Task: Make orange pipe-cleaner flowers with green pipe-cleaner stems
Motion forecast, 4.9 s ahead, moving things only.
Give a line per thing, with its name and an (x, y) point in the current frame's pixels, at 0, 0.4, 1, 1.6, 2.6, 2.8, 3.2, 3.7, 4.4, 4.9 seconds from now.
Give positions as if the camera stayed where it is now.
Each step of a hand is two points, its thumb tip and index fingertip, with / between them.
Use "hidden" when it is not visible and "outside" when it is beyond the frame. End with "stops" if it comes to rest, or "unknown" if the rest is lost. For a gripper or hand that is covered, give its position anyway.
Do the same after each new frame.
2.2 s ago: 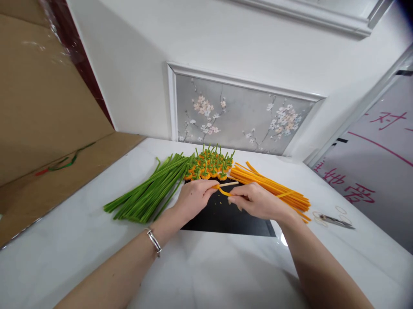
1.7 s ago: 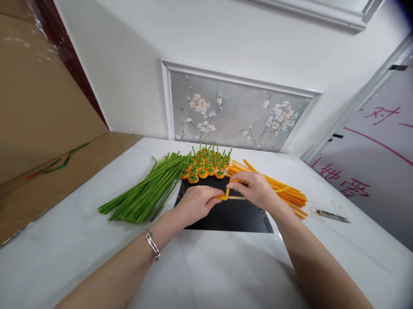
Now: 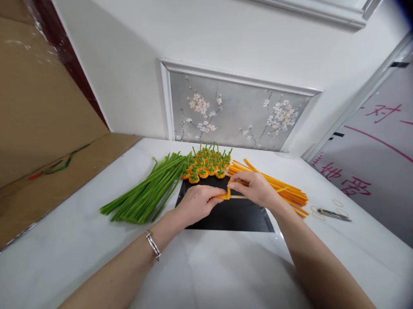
orange pipe cleaner: (228, 195) (229, 197) (223, 191) (218, 191) (219, 191) (222, 194) (226, 196) (224, 194) (220, 190) (220, 186)
thin wooden stick: (234, 197) (236, 198) (231, 188) (225, 187) (223, 187) (226, 192) (232, 197) (232, 193) (229, 188) (226, 183)
left hand: (221, 198)/(228, 195) (222, 198)/(230, 192) (219, 193)/(229, 189) (217, 193)/(222, 196) (215, 192)/(222, 190) (217, 195)/(224, 195) (221, 199)/(227, 200) (221, 196)/(229, 192) (218, 194)/(227, 193) (221, 188)/(224, 188)
right hand: (229, 185)/(230, 186) (231, 186)/(232, 192) (229, 192)/(227, 195) (224, 194)/(222, 191) (225, 193)/(223, 198) (226, 189)/(225, 191) (229, 188)/(228, 191) (231, 192)/(229, 197) (220, 194)/(227, 199) (224, 196)/(228, 201)

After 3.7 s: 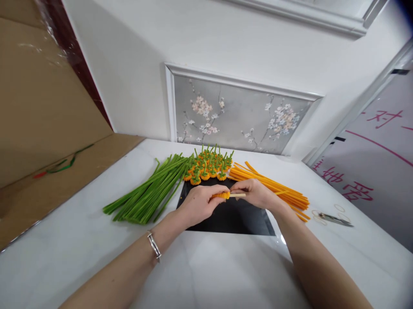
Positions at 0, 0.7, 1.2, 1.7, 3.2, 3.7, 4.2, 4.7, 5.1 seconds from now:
orange pipe cleaner: (226, 196) (222, 191) (222, 188) (221, 190) (223, 192) (224, 190) (225, 187) (223, 192) (228, 195)
thin wooden stick: (234, 195) (231, 190) (228, 185) (224, 186) (231, 191) (229, 186) (227, 181) (227, 191) (233, 199)
left hand: (222, 198)/(231, 194) (220, 196)/(229, 195) (223, 190)/(225, 190) (216, 188)/(219, 188) (224, 195)/(225, 191) (221, 190)/(224, 191) (218, 187)/(222, 183) (219, 193)/(223, 192) (225, 200)/(225, 204)
right hand: (232, 194)/(231, 199) (222, 196)/(228, 201) (225, 198)/(230, 203) (228, 193)/(228, 199) (237, 192)/(234, 199) (230, 195)/(232, 203) (231, 195)/(237, 204) (229, 190)/(227, 196) (230, 183)/(229, 186)

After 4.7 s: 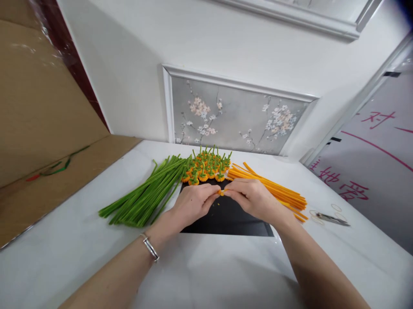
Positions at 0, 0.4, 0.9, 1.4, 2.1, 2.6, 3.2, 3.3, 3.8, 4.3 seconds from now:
thin wooden stick: (225, 192) (232, 200) (226, 182) (223, 184) (233, 198) (231, 191) (228, 187) (226, 185) (224, 187) (232, 195)
left hand: (217, 194)/(221, 193) (223, 201)/(224, 206) (217, 190)/(222, 182) (214, 190)/(220, 185) (221, 200)/(228, 199) (220, 196)/(229, 189) (220, 192)/(225, 187) (219, 191)/(223, 186) (216, 191)/(222, 188) (221, 197)/(228, 196)
right hand: (227, 192)/(225, 198) (228, 185)/(228, 188) (228, 197)/(233, 205) (228, 196)/(236, 205) (229, 185)/(229, 187) (229, 193)/(232, 201) (228, 199)/(235, 208) (228, 200)/(239, 209) (228, 193)/(229, 199) (231, 186)/(227, 189)

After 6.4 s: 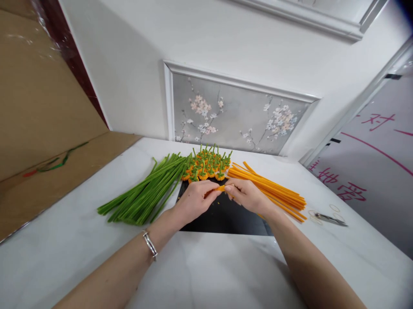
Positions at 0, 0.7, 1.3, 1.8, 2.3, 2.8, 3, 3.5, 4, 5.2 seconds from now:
thin wooden stick: (226, 188) (217, 180) (230, 196) (225, 187) (220, 183) (229, 195) (230, 196) (225, 183) (221, 187) (227, 194)
left hand: (219, 191)/(222, 194) (214, 186)/(216, 184) (223, 197)/(228, 198) (218, 190)/(224, 187) (214, 187)/(219, 186) (221, 196)/(227, 196) (222, 197)/(228, 197) (220, 189)/(226, 183) (224, 191)/(225, 193) (220, 195)/(225, 196)
right hand: (225, 187)/(230, 198) (226, 201)/(233, 211) (230, 182)/(228, 184) (228, 197)/(233, 206) (227, 199)/(237, 209) (231, 183)/(230, 187) (230, 185)/(234, 194) (226, 196)/(231, 205) (225, 187)/(226, 193) (229, 184)/(226, 188)

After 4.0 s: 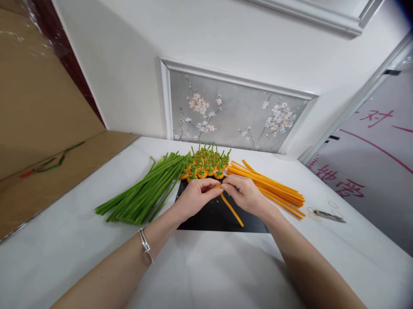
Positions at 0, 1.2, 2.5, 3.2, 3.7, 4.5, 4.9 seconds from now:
orange pipe cleaner: (222, 195) (223, 191) (216, 187) (224, 192) (219, 185) (216, 193) (213, 197)
thin wooden stick: (219, 185) (225, 192) (216, 180) (229, 192) (219, 179) (222, 182) (220, 188)
left hand: (223, 190)/(224, 192) (218, 194)/(223, 194) (212, 185)/(217, 183) (221, 194)/(227, 192) (219, 187)/(222, 181) (221, 183)/(224, 189) (217, 180)/(219, 188)
right hand: (223, 186)/(224, 192) (227, 182)/(225, 186) (227, 193)/(230, 203) (227, 184)/(236, 195) (227, 186)/(226, 192) (222, 183)/(223, 186) (214, 193)/(218, 193)

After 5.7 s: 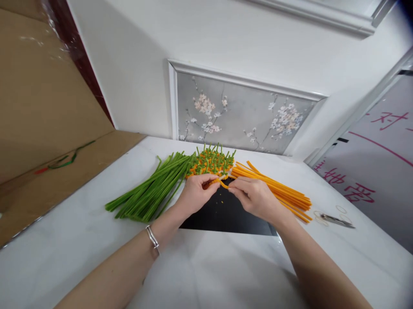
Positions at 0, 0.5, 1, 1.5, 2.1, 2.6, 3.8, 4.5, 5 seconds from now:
orange pipe cleaner: (221, 183) (224, 189) (225, 193) (222, 187) (218, 184) (227, 193) (218, 182) stops
thin wooden stick: (223, 178) (226, 189) (230, 193) (227, 186) (221, 182) (230, 194) (223, 179) (223, 180) (222, 183)
left hand: (220, 184)/(223, 182) (220, 191)/(227, 192) (221, 194)/(227, 195) (220, 189)/(228, 185) (215, 185)/(221, 181) (222, 193)/(228, 196) (219, 185)/(223, 179) (218, 187)/(223, 181) (220, 188)/(227, 183)
right hand: (231, 189)/(228, 193) (229, 181)/(230, 184) (227, 183)/(233, 190) (227, 189)/(229, 199) (226, 188)/(226, 192) (228, 183)/(230, 191) (224, 187)/(227, 192) (224, 188)/(224, 182) (225, 184)/(226, 184)

